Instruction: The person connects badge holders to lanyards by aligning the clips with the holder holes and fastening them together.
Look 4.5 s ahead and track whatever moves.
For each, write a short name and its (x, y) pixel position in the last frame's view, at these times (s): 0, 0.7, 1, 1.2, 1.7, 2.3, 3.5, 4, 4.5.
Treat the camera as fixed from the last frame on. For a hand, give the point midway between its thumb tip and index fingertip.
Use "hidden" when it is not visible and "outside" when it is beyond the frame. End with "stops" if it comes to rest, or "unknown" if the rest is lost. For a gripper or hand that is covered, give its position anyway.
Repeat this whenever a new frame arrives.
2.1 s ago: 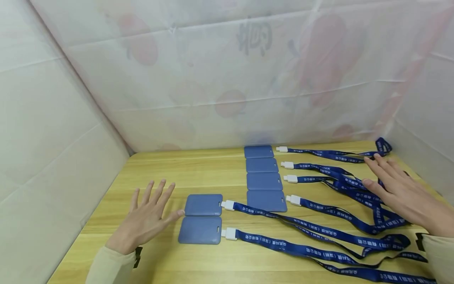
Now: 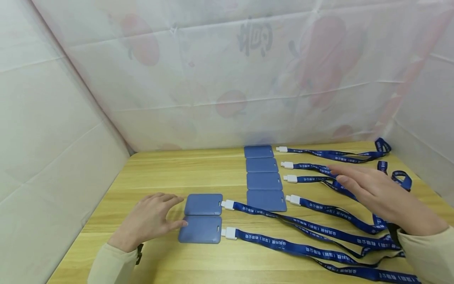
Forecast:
left hand: (186, 213) (185, 219) (187, 220) (186, 219) (187, 220) (190, 221) (197, 230) (201, 232) (203, 236)
right hand: (339, 172) (321, 185) (316, 189) (314, 191) (299, 197) (287, 202) (259, 216) (250, 221) (242, 233)

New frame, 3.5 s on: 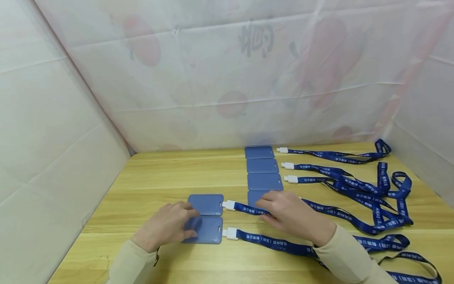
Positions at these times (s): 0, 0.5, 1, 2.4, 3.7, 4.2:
blue lanyard with white clip: (310, 252) (310, 252) (310, 252) (327, 255) stops
left hand: (198, 230) (202, 233) (204, 236) stops
right hand: (261, 216) (251, 221) (243, 233) (235, 234) (233, 229) (233, 230)

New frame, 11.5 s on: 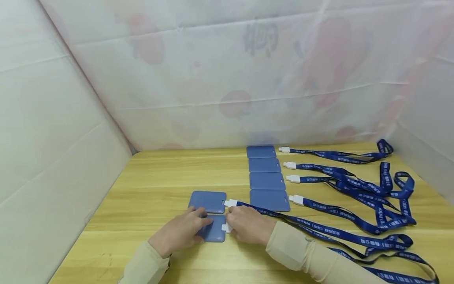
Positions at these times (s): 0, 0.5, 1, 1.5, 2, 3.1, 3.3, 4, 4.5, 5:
blue lanyard with white clip: (336, 252) (339, 252) (343, 253) (289, 247) stops
left hand: (209, 236) (209, 236) (211, 234) (213, 222) (212, 217) (212, 209) (212, 208) (212, 205) stops
right hand: (234, 230) (233, 231) (233, 230) (233, 227) (235, 222) (235, 213) (237, 213) (236, 209) stops

